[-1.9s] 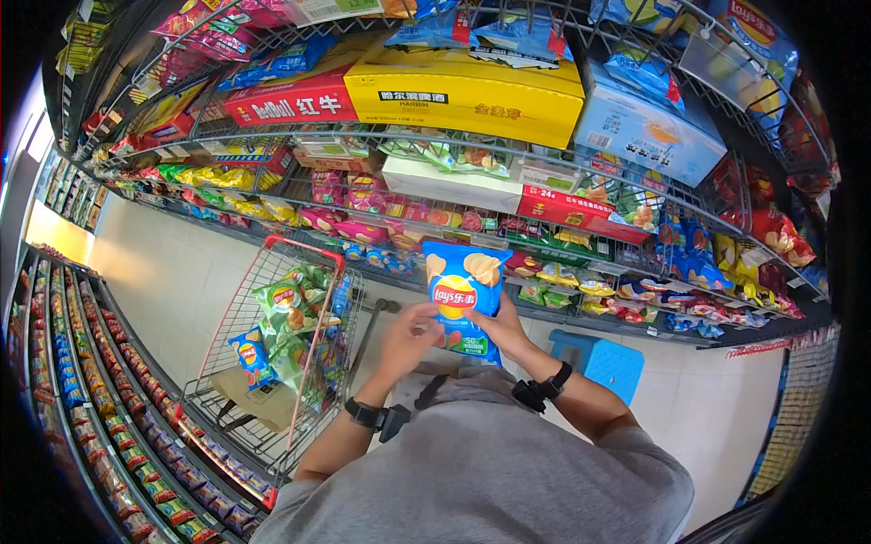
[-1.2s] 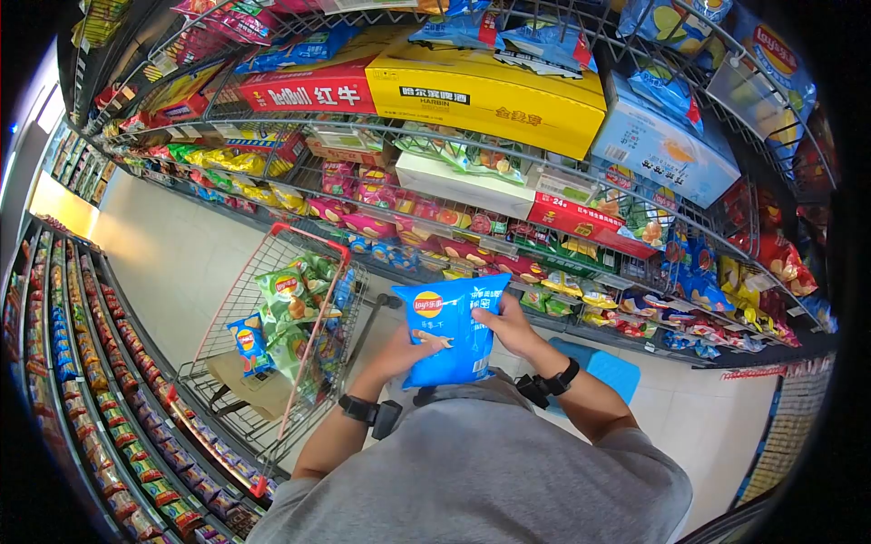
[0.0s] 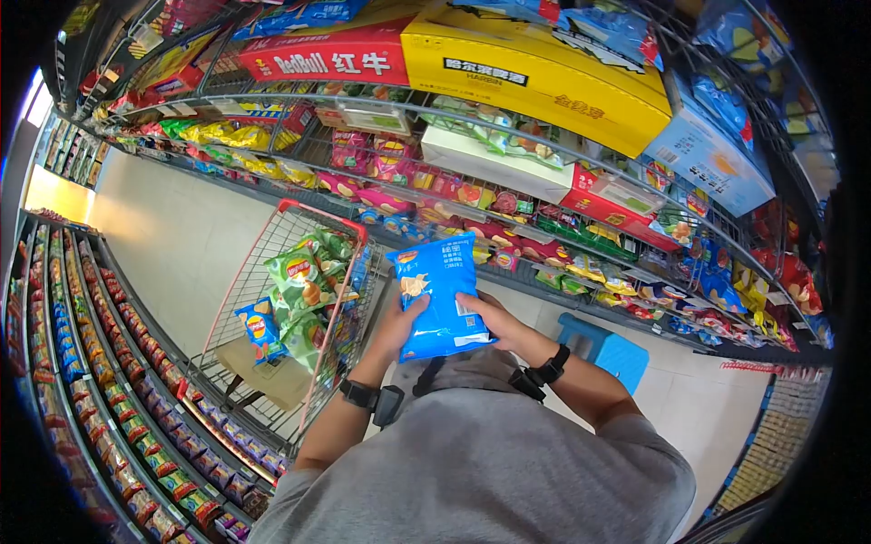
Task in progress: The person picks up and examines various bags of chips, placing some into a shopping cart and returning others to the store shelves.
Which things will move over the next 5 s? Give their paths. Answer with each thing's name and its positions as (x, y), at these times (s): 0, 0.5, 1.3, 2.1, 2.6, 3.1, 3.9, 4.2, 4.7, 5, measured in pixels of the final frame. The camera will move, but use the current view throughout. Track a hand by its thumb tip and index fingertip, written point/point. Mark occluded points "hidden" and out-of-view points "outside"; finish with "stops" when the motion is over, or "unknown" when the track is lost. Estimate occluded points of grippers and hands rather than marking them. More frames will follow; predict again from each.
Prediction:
blue Lay's chip bag: (438, 296) (384, 284) (309, 266) (334, 245) stops
green Lay's chip bag: (302, 276) (302, 276) (302, 276) (312, 270) (275, 270) (436, 326) (534, 325) (520, 330) (514, 337) (517, 339)
left hand: (427, 297)/(421, 284) (350, 279)/(351, 268) (282, 277)/(282, 269) (282, 260)/(282, 273) (241, 279)/(246, 279) (397, 296)/(403, 290) (539, 286)/(537, 285) (528, 294)/(523, 298) (514, 307)/(510, 312) (513, 289)/(517, 297)
right hand: (459, 294)/(449, 296) (377, 275)/(379, 280) (286, 290)/(285, 268) (363, 292)/(362, 286) (382, 303)/(379, 296) (462, 343)/(460, 292) (564, 334)/(567, 311) (569, 332)/(569, 311) (575, 331)/(567, 327) (563, 354)/(559, 315)

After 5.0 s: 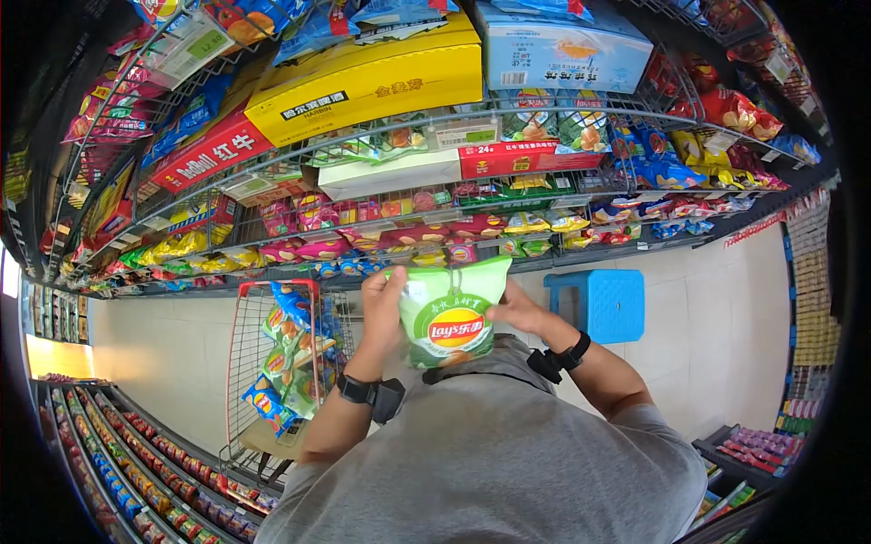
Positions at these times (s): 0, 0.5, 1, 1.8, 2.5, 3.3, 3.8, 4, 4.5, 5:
green Lay's chip bag: (452, 314) (462, 287) (452, 291) (454, 291) (466, 273) (455, 284) (457, 282) (452, 284) (393, 303) (298, 317)
left hand: (401, 269)/(413, 275) (449, 285)/(442, 264) (431, 281)/(435, 276) (442, 289)/(447, 284) (439, 289)/(418, 266) (437, 287)/(435, 267) (452, 293)/(434, 256) (447, 291)/(428, 259) (397, 313)/(386, 283) (301, 318)/(307, 307)
right hand: (480, 306)/(467, 273) (482, 271)/(469, 269) (472, 275)/(460, 278) (470, 278)/(464, 278) (477, 275)/(485, 259) (477, 276)/(472, 254) (473, 274)/(470, 259) (468, 273)/(464, 261) (416, 261)/(415, 255) (314, 310)/(324, 297)

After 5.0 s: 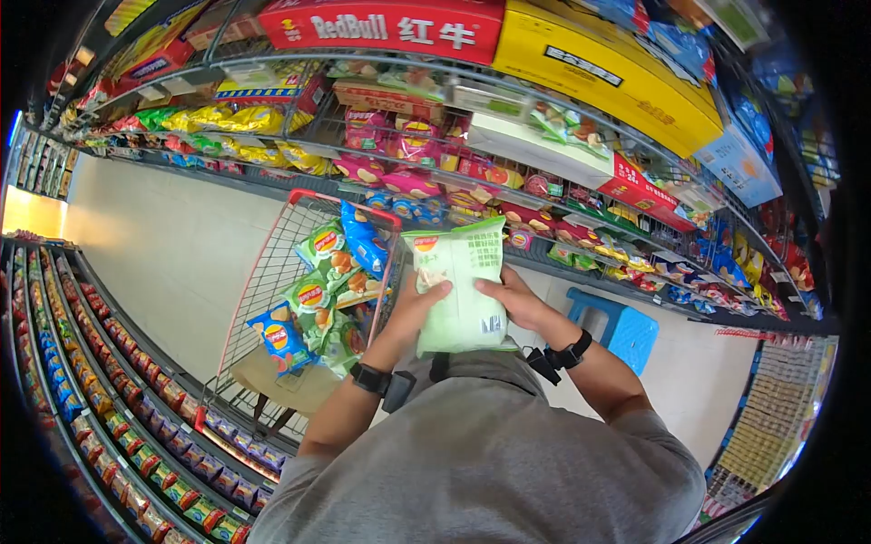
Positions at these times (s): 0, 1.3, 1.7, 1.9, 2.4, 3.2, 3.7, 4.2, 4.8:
green Lay's chip bag: (459, 286) (390, 236) (407, 255) (414, 257) (466, 223) (506, 172) (501, 172) (510, 171) (510, 171)
left hand: (449, 284)/(442, 266) (383, 254)/(372, 222) (379, 250)/(383, 235) (387, 250)/(391, 235) (444, 233)/(442, 204) (480, 170)/(489, 160) (460, 168)/(464, 157) (378, 249)/(371, 238) (346, 242)/(346, 243)
right hand: (475, 281)/(472, 263) (391, 269)/(402, 224) (419, 251)/(432, 223) (424, 252)/(435, 230) (485, 250)/(494, 222) (561, 187)/(561, 179) (552, 185)/(552, 178) (529, 222)/(528, 214) (463, 247)/(460, 240)

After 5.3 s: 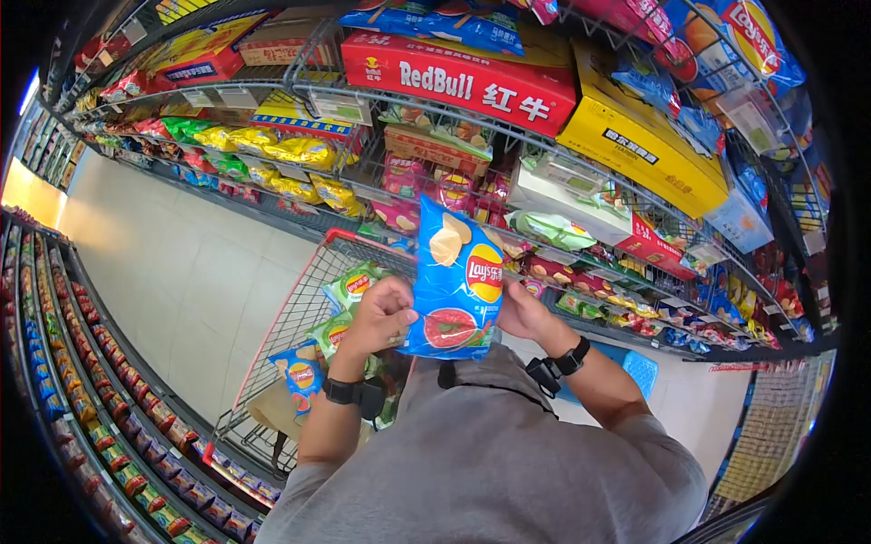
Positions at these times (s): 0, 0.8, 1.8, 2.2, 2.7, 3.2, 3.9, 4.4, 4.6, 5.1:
blue Lay's chip bag: (456, 283) (495, 296) (474, 262) (473, 303) (481, 294) (469, 284) (469, 284) (438, 209) (354, 175) (369, 54)
left hand: (414, 316)/(405, 302) (491, 308)/(473, 266) (471, 298)/(449, 265) (459, 307)/(449, 277) (475, 304)/(454, 266) (446, 269)/(442, 264) (454, 274)/(443, 264) (411, 260)/(378, 203) (380, 226)/(323, 181) (327, 97)/(283, 28)
right hand: (513, 281)/(471, 269) (518, 295)/(513, 273) (487, 298)/(498, 251) (510, 280)/(507, 248) (522, 260)/(516, 250) (489, 285)/(484, 277) (492, 278)/(484, 276) (445, 259)/(465, 192) (410, 295)/(391, 214) (412, 105)/(415, 49)

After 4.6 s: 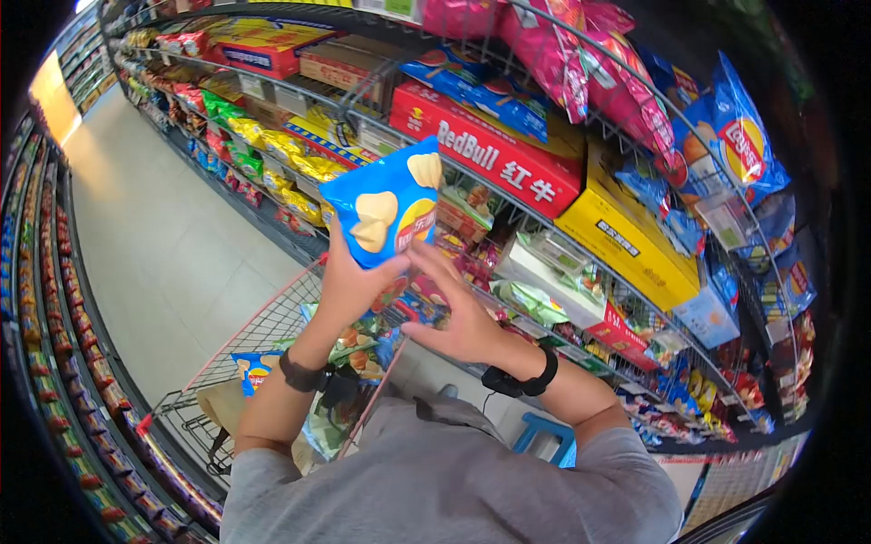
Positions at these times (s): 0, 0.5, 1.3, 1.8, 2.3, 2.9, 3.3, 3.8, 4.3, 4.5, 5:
blue Lay's chip bag: (389, 204) (441, 111) (414, 103) stops
green Lay's chip bag: (354, 347) (354, 347) (354, 347) (354, 347) (354, 347) (354, 347) (350, 315) (478, 327) (660, 380) (691, 386) (648, 390)
left hand: (403, 252)/(364, 201) (403, 134)/(387, 64) (375, 78)/(368, 76) (324, 306)/(319, 309) (333, 355)/(323, 348) (338, 342)/(328, 334) (333, 321)/(325, 309) (408, 327)/(404, 304) (587, 383)/(590, 357) (623, 406)/(630, 384) (604, 425)/(608, 385)
right hand: (412, 317)/(418, 244) (465, 163)/(477, 120) (435, 111)/(446, 109) (515, 402)/(497, 373) (534, 465)/(530, 470) (474, 536)/(469, 519) (644, 542)/outside (726, 475)/(731, 478) (736, 459)/(747, 449) (654, 406)/(637, 394) (647, 399)/(639, 383)

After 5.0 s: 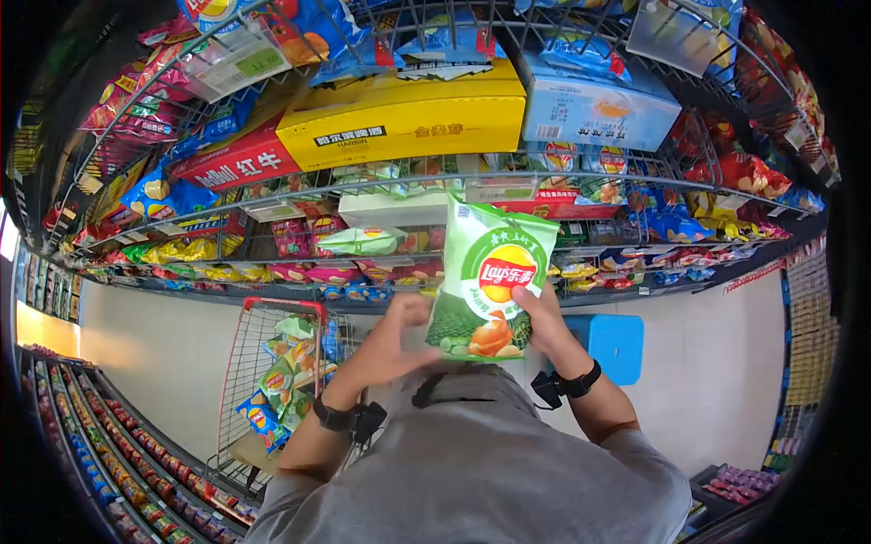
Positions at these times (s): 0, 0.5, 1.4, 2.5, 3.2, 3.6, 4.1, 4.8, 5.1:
green Lay's chip bag: (490, 282) (436, 310) (438, 293) (464, 307) (481, 261) (444, 253) (448, 235) stops
left hand: (437, 355)/(422, 301) (419, 314)/(413, 277) (433, 333)/(411, 286) (451, 298)/(448, 283) (439, 282)/(429, 251) (430, 262)/(422, 233) (413, 246)/(416, 218) (386, 319)/(388, 311) (331, 367)/(333, 360)
right hand: (511, 289)/(506, 268) (450, 306)/(461, 274) (442, 321)/(451, 284) (487, 311)/(480, 291) (478, 279)/(495, 253) (460, 277)/(474, 249) (468, 252)/(478, 222) (441, 305)/(435, 295) (380, 346)/(374, 339)

